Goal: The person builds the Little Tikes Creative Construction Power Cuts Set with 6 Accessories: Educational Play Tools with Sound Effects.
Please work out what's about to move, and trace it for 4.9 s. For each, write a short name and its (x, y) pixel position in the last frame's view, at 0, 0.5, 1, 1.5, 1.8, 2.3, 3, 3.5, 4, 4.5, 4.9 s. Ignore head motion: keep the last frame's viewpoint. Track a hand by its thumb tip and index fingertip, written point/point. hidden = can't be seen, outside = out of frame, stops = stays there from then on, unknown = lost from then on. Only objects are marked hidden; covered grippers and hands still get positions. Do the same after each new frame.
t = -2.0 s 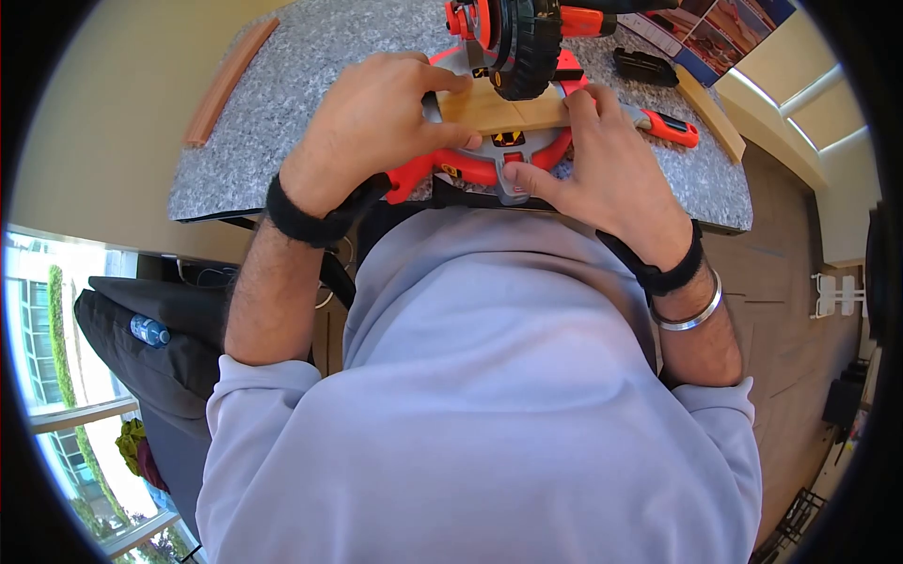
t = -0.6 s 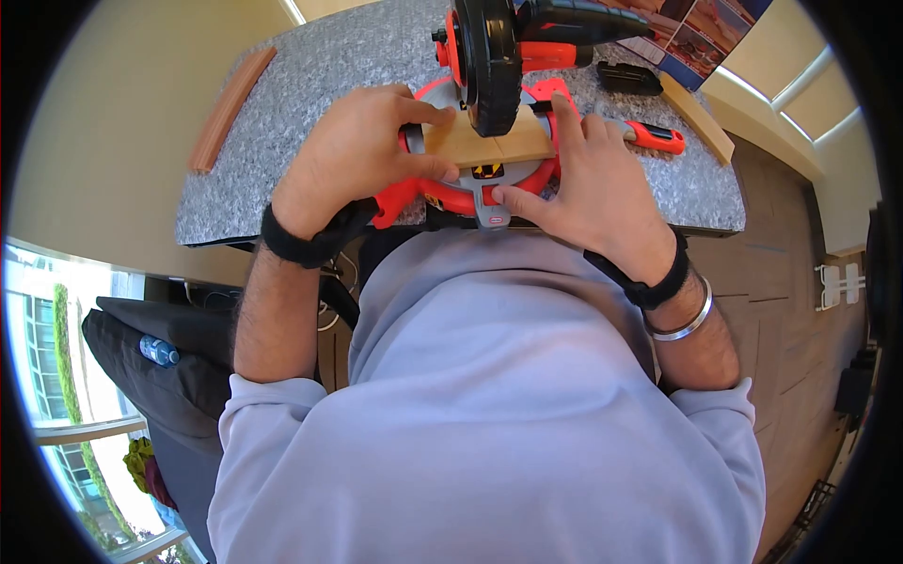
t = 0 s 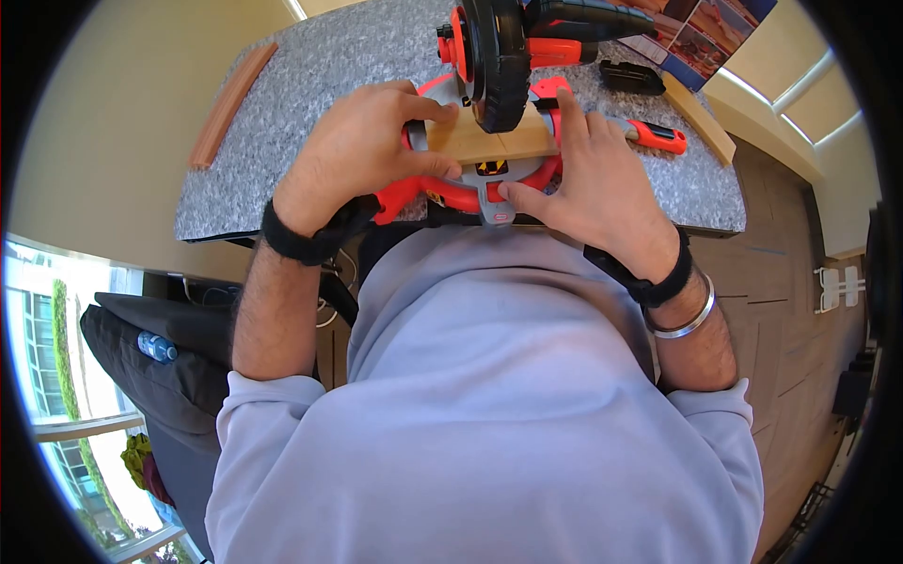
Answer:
right hand: (518, 186)/(573, 95) (526, 185)/(574, 105) (527, 183)/(578, 100) (529, 183)/(576, 112) (529, 180)/(574, 116) (534, 185)/(572, 98) (536, 177)/(569, 117) (531, 181)/(545, 114) (548, 152)/(543, 114) (543, 152)/(550, 121) (541, 151)/(550, 124)

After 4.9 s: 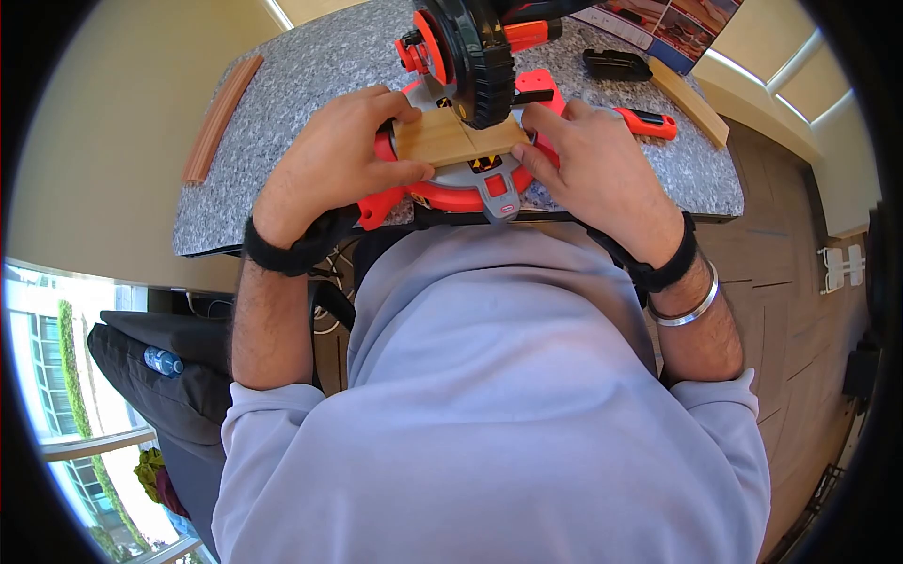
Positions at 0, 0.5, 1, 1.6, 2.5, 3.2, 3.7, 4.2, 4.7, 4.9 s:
red and black toy miter saw: (471, 102) (471, 102) (471, 102) (437, 106) (439, 138) (447, 138) (446, 122) (436, 135) (451, 143) (452, 142)
short tan toy wood plank: (459, 134) (462, 135) (463, 134) (451, 137) (438, 141) (436, 137) (467, 166) (470, 173) (469, 177) (461, 172)
left hand: (418, 168)/(404, 116) (425, 171)/(408, 109) (425, 166)/(411, 112) (418, 170)/(403, 116) (419, 174)/(401, 133) (423, 171)/(400, 124) (439, 194)/(416, 144) (441, 206)/(429, 159) (439, 206)/(436, 150) (438, 203)/(438, 151)
right hand: (523, 146)/(531, 118) (529, 142)/(533, 121) (530, 146)/(540, 126) outside (471, 153)/(537, 96) (477, 186)/(524, 108) (471, 112)/(532, 62) (458, 156)/(536, 93) (462, 200)/(544, 125) unknown

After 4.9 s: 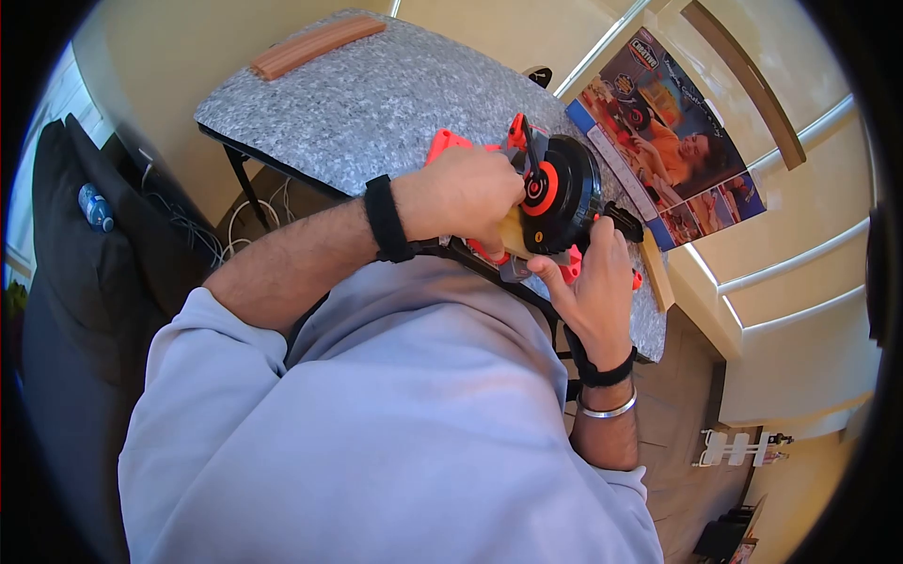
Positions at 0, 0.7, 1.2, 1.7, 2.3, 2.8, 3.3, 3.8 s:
red and black toy miter saw: (538, 214) (538, 215) (552, 195) (544, 200) (538, 203) (536, 205) (535, 211) (538, 216)
short tan toy wood plank: (514, 234) (521, 235) (527, 235) (521, 219) (517, 204) stops
left hand: (486, 245)/(504, 210) (489, 246)/(498, 208) (483, 246)/(492, 205) (495, 221)/(501, 182) (485, 215)/(480, 182) (485, 214)/(481, 182) (487, 216)/(481, 184) (489, 216)/(489, 181)

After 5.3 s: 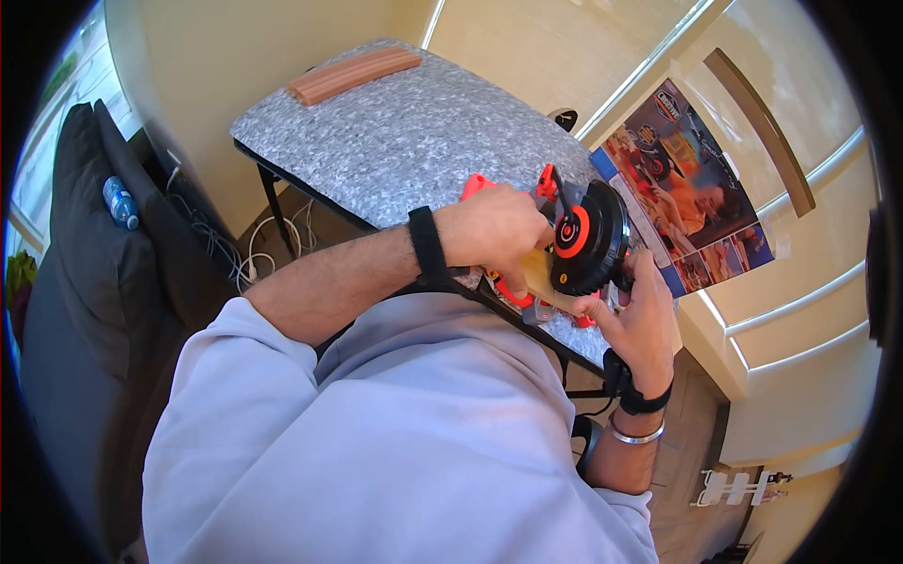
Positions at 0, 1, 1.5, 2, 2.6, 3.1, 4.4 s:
short tan toy wood plank: (542, 276) (537, 277) (542, 279) (549, 255) (540, 252) stops
left hand: (512, 288)/(526, 246) (516, 290)/(530, 246) (511, 288)/(523, 243) (517, 267)/(522, 226) stops
right hand: (565, 303)/(624, 266) (541, 317)/(606, 286) (572, 313)/(622, 265) (621, 229)/(649, 207) (569, 308)/(624, 250) (581, 299)/(626, 251) (592, 304)/(628, 243)

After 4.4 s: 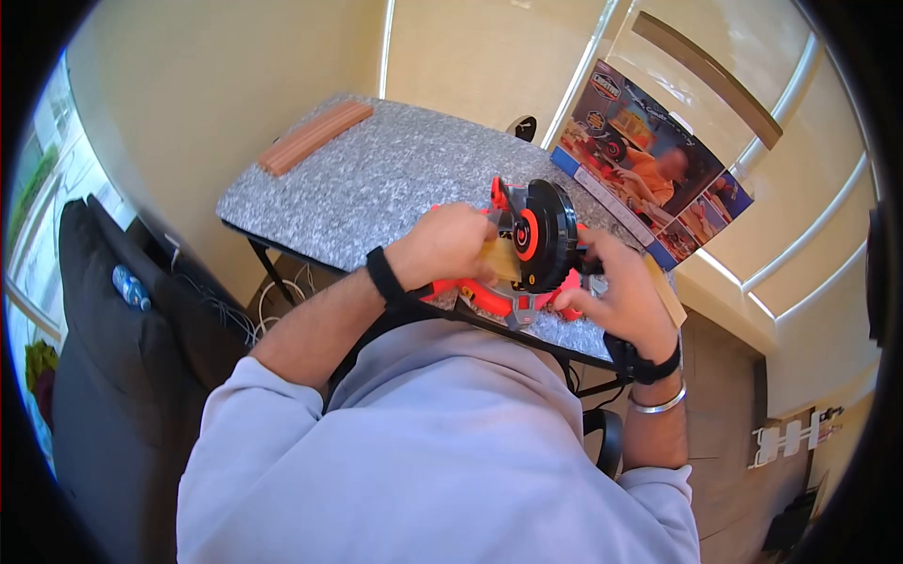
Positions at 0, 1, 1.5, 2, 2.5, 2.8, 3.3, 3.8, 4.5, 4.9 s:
red and black toy miter saw: (528, 259) (536, 237) stops
left hand: (485, 280)/(480, 241) (495, 277)/(493, 233) (488, 268)/(491, 211) (428, 152)/(435, 158) (410, 239)/(420, 248) (420, 317)/(434, 324) (435, 348)/(444, 348) stops
right hand: (553, 298)/(579, 231) (699, 234)/(711, 244) (788, 302)/(754, 327) (766, 347)/(746, 345) (696, 332)/(710, 348) (603, 345)/(630, 362) (544, 337)/(564, 353) (539, 333)/(557, 348) (549, 333)/(570, 353) (566, 327)/(581, 347)

